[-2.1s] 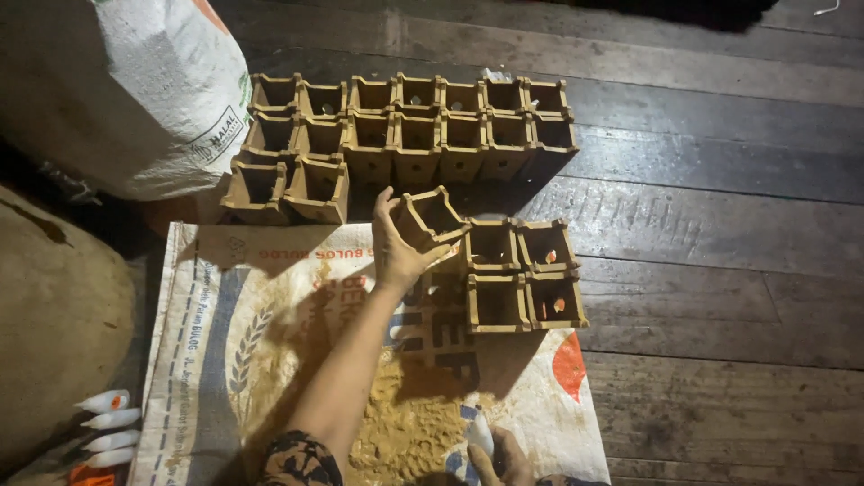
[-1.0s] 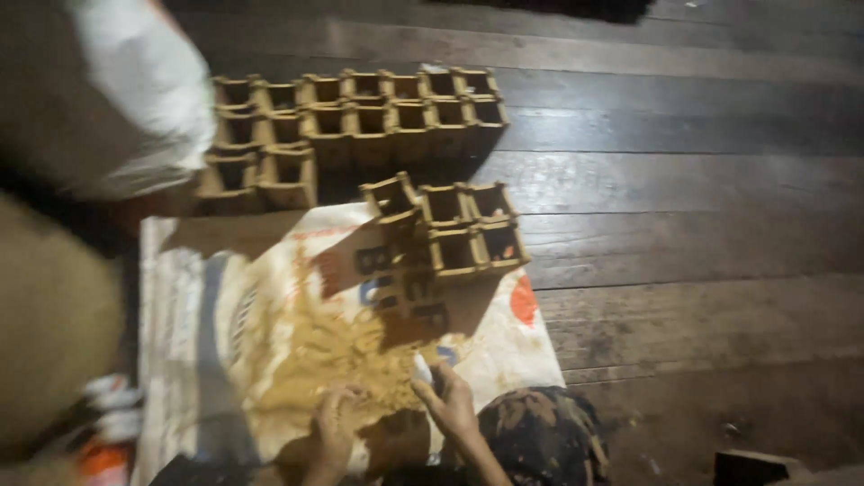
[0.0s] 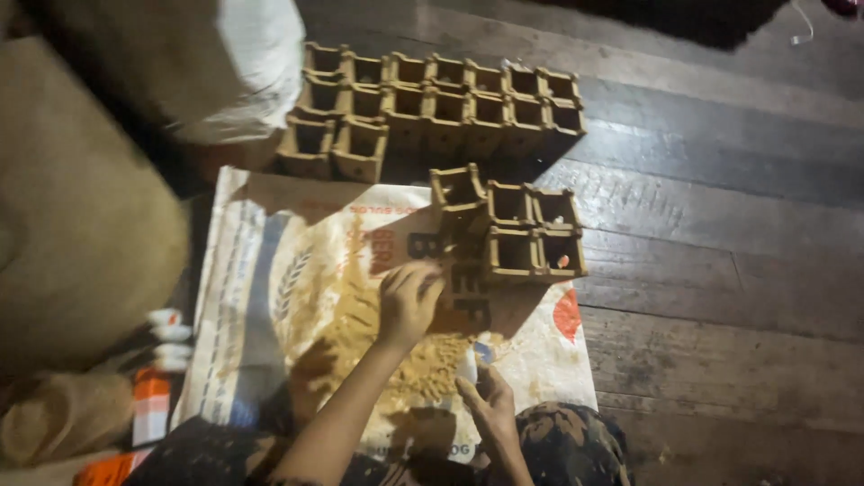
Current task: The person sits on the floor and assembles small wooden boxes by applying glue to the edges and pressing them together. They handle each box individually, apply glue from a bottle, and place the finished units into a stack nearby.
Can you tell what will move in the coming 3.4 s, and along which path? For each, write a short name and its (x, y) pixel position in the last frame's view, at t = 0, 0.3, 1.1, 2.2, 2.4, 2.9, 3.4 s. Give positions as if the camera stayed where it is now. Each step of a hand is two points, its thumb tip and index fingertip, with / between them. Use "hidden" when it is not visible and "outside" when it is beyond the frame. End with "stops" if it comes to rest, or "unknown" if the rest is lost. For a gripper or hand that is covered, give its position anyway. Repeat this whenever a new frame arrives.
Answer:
small wooden box: (458, 198) (458, 198) (458, 198) (458, 198) (458, 198) (460, 183) (474, 190)
left hand: (438, 280)/(437, 271) (508, 265)/(512, 265) (555, 258)/(569, 239) (552, 273)/(578, 260) (553, 240)/(561, 214) (455, 173)/(424, 168) (471, 179)/(440, 167)
right hand: (459, 378)/(462, 364) (466, 369)/(472, 353) (464, 369)/(469, 357) (460, 377)/(465, 367) (459, 373)/(464, 364) (460, 374)/(462, 358) (461, 361)/(468, 357)

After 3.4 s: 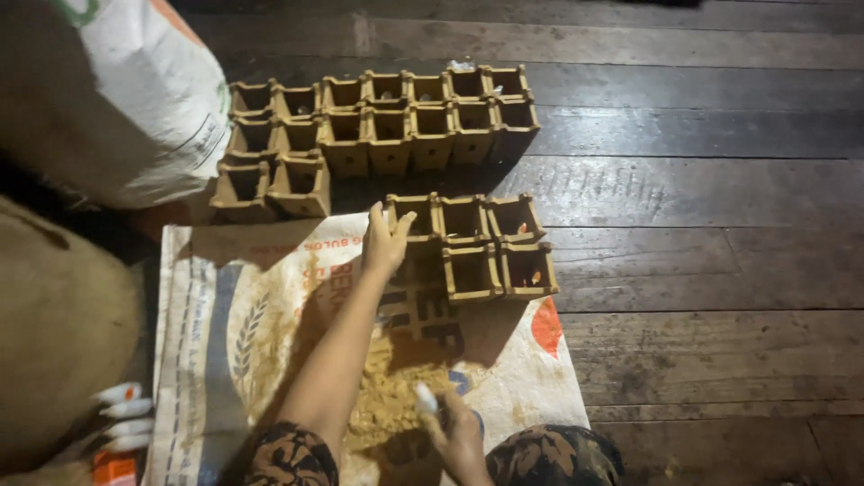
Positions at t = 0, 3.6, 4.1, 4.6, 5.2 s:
small wooden box: (301, 185) (301, 185) (301, 185) (298, 183) (232, 355)
small white glue bottle: (427, 400) (355, 397) (431, 387) (474, 369) (492, 366)
left hand: (410, 214)/(380, 204) (362, 406)/(369, 384) (328, 306)/(332, 293) (318, 198)/(317, 196) (222, 386)/(217, 362)
right hand: (422, 412)/(430, 406) (457, 465)/(486, 398) (429, 399)/(434, 378) (472, 379)/(481, 365) (491, 378)/(501, 353)

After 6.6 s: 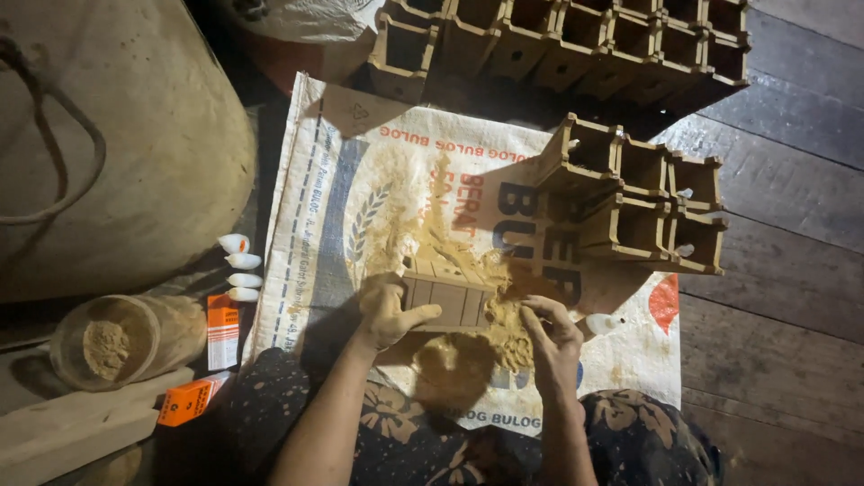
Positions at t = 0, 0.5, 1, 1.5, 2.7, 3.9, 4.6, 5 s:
left hand: (436, 314)/(403, 317) (436, 324)/(396, 313) (437, 324)/(407, 333) (436, 321)/(401, 331) (445, 329)/(402, 329) (437, 315)/(395, 321) (442, 319)/(398, 324) (449, 330)/(406, 328)
right hand: (515, 311)/(518, 304) (477, 321)/(494, 297) (477, 309)/(486, 299) (481, 303)/(491, 289) (468, 309)/(481, 293) (495, 312)/(496, 305) (467, 300)/(471, 291) (466, 297)/(472, 290)

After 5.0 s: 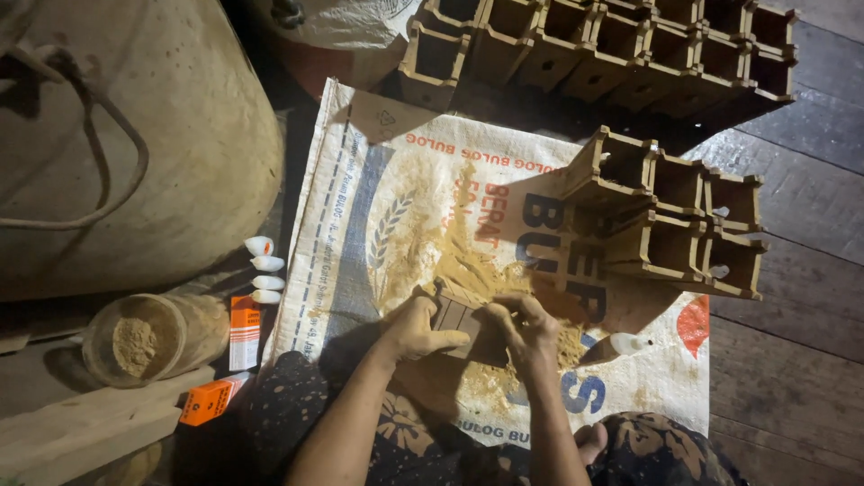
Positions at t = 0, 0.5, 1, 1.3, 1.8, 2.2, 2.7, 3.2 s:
small wooden box: (471, 324) (469, 323) (475, 318) (473, 317) (470, 315) (466, 309) (456, 292) (457, 290)
left hand: (471, 341)/(428, 337) (481, 346)/(437, 336) (466, 328)/(418, 326) (471, 338)/(425, 331) (479, 349)/(438, 342) (477, 338)/(433, 339) (444, 290)/(429, 314) (456, 306)/(432, 315)
right hand: (490, 309)/(496, 301) (484, 311)/(495, 292) (517, 324)/(520, 326) (516, 308)/(518, 304) (470, 308)/(490, 296) (498, 294)/(502, 283) (468, 348)/(479, 317) (500, 317)/(504, 322)

